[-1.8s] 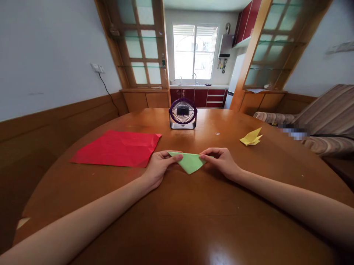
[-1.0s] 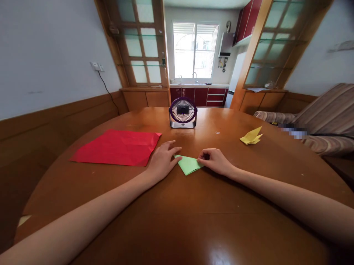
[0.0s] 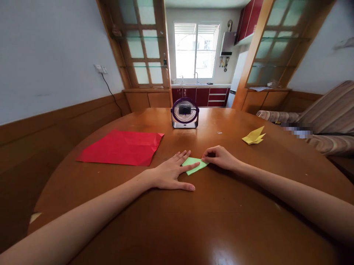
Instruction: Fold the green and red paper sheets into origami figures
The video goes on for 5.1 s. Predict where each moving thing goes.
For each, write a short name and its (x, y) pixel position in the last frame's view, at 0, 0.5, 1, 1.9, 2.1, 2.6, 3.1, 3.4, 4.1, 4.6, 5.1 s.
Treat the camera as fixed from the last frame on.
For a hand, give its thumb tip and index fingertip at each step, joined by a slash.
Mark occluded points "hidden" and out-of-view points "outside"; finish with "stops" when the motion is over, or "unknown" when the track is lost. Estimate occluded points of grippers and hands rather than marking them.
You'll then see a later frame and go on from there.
left hand: (193, 191)/(200, 164) (194, 190)/(200, 164) (195, 190)/(197, 159) (188, 169)/(188, 156) (189, 170)/(187, 155) (189, 171)/(186, 155) (189, 171)/(186, 155) (191, 173)/(186, 155) (182, 157)/(183, 153) (176, 151)/(179, 143) (188, 167)/(189, 149)
right hand: (203, 159)/(203, 162) (203, 159)/(203, 162) (207, 166)/(198, 169) (201, 168)/(197, 167) (194, 170)/(190, 162) (193, 180)/(187, 159) (196, 185)/(193, 158) unknown

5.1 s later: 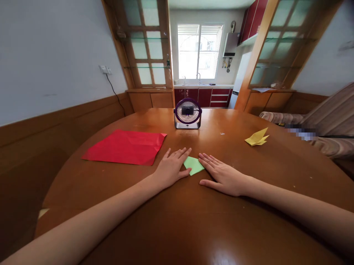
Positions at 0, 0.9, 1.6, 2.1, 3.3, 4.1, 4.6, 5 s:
left hand: (191, 168)/(191, 149) (185, 165)/(190, 161) (182, 165)/(188, 165) (177, 166)/(186, 167) (178, 168)/(182, 170) (177, 172)/(182, 172) (182, 174)/(188, 170) (181, 172)/(186, 171)
right hand: (201, 185)/(197, 159) (200, 167)/(196, 158) (195, 166)/(197, 163) (200, 167)/(198, 168) (207, 182)/(195, 177) (209, 183)/(197, 178) (210, 184)/(201, 180) (211, 184)/(200, 181)

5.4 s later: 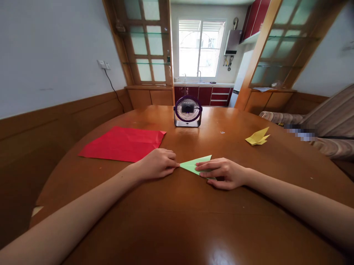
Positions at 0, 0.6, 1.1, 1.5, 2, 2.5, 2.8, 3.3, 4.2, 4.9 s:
left hand: (176, 166)/(179, 169) (172, 164)/(179, 167) (173, 164)/(175, 166) (176, 164)/(172, 167) (175, 162)/(170, 168) (184, 159)/(174, 160) (183, 163)/(173, 161) (183, 165)/(173, 161) (187, 175)/(191, 152) (196, 199)/(199, 163)

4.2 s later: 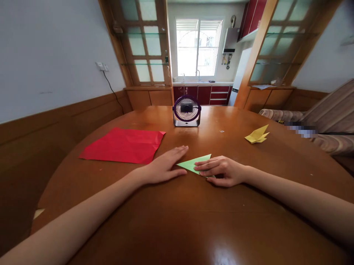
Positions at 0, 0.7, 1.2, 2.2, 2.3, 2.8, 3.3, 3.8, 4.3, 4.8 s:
left hand: (186, 174)/(190, 152) (195, 199)/(198, 163) (194, 198)/(199, 162) (189, 183)/(195, 164) (185, 180)/(192, 165) (177, 170)/(181, 168) (187, 175)/(193, 171) (188, 178)/(191, 171) (184, 170)/(182, 174) (181, 165)/(180, 168)
right hand: (210, 181)/(198, 179) (211, 183)/(200, 179) (213, 182)/(202, 179) (214, 178)/(206, 179) (214, 178)/(206, 179) (213, 177)/(206, 180) (206, 181)/(198, 177) (204, 182)/(196, 176) stops

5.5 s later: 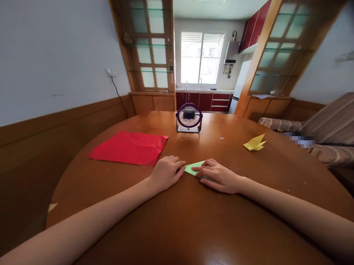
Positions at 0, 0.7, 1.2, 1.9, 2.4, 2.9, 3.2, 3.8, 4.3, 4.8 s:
green folded paper: (195, 169) (199, 163) (199, 163) (200, 172) (199, 173) (196, 168) (196, 167) (198, 167) (192, 171) (191, 171)
left hand: (184, 168)/(185, 166) (185, 168)/(183, 165) (183, 164)/(185, 166) (190, 178)/(194, 175) (190, 176)/(187, 177) (189, 176)/(188, 176) (190, 174)/(188, 166) (190, 173)/(186, 162) (191, 173)/(187, 167) (183, 177)/(182, 176)
right hand: (202, 183)/(196, 179) (201, 170)/(197, 145) (206, 165)/(198, 159) (207, 171)/(197, 168) (206, 181)/(193, 169) (204, 176)/(197, 175) (204, 169)/(200, 171) (199, 162)/(196, 153) (198, 171)/(190, 168) (197, 172)/(191, 169)

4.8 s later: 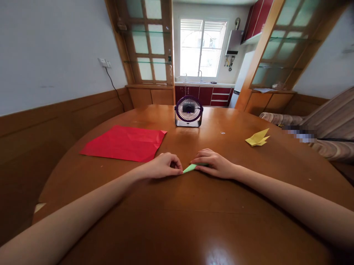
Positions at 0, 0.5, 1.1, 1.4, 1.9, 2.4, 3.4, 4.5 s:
left hand: (183, 173)/(181, 173) (180, 174)/(181, 175) (183, 173)/(181, 176) (185, 172)/(181, 176) (185, 172)/(180, 176) (185, 174)/(179, 174) (189, 172)/(186, 173) (186, 165)/(189, 165)

